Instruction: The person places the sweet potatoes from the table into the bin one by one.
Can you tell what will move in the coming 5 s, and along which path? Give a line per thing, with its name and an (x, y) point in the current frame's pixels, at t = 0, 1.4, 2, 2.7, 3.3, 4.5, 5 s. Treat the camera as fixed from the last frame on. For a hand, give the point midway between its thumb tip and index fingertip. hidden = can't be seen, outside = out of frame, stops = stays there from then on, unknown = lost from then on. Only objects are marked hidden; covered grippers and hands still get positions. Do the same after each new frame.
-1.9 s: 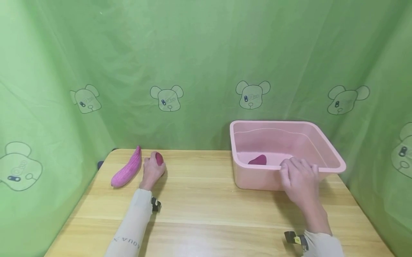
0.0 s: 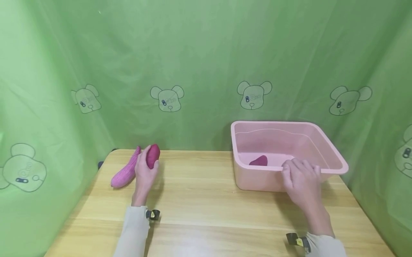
short dark red sweet potato: (153, 156) (151, 152) (151, 150) (151, 149) (153, 148) (166, 147) (169, 146)
left hand: (165, 153) (163, 149) (163, 147) (164, 145) (166, 144) (178, 143) (182, 143)

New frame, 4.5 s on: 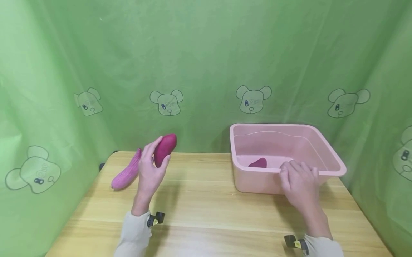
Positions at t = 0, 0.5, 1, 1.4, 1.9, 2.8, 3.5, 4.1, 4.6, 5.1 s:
short dark red sweet potato: (165, 150) (169, 150) (173, 149) (178, 149) (185, 148) (195, 147) (203, 146) (210, 146) (217, 146) (225, 146)
left hand: (177, 146) (181, 146) (186, 146) (190, 145) (197, 145) (208, 144) (215, 143) (222, 143) (229, 144) (237, 144)

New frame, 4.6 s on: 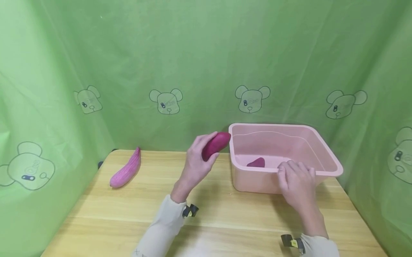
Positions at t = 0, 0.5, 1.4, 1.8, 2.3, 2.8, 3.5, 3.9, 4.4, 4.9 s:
short dark red sweet potato: (216, 145) (224, 145) (234, 146) (238, 146) (244, 146) (249, 145) (254, 144) (256, 145) (259, 147) (260, 149)
left hand: (227, 143) (235, 143) (245, 144) (249, 144) (255, 145) (259, 144) (263, 142) (266, 143) (269, 145) (269, 147)

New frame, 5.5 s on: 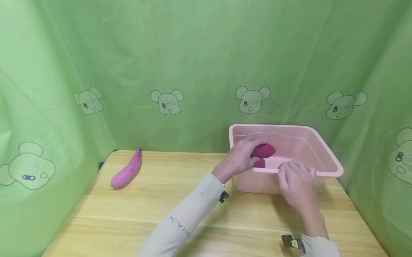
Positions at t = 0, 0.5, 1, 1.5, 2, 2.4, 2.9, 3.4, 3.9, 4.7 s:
short dark red sweet potato: (261, 151) (261, 154) (261, 156) hidden hidden hidden (240, 163) stops
left hand: (271, 150) (271, 153) (271, 154) (270, 153) (266, 151) (262, 151) (251, 153) (238, 152) (221, 149) (195, 147)

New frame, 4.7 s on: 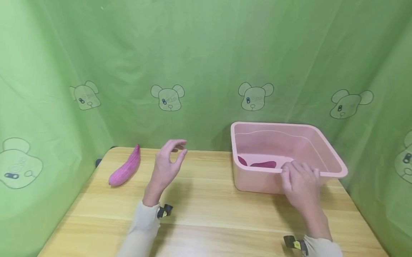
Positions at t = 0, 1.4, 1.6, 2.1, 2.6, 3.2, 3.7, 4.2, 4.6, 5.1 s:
left hand: (197, 146) (168, 148) (163, 148) (155, 149) (148, 152) (143, 156) (144, 159) (143, 161) (142, 164) (141, 165)

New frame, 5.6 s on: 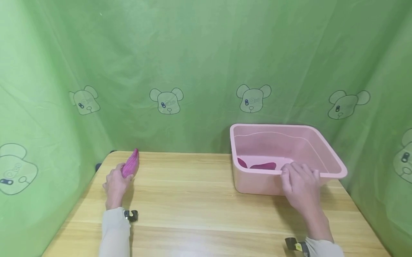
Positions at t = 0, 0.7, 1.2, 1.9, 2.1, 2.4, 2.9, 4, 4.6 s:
long light purple sweet potato: (126, 172) (125, 169) (126, 162) (125, 154) (125, 152) (124, 150) (124, 147) (131, 143) (134, 141)
left hand: (140, 168) (138, 166) (136, 161) (135, 156) (135, 155) (134, 153) (134, 151) (139, 147) (143, 146)

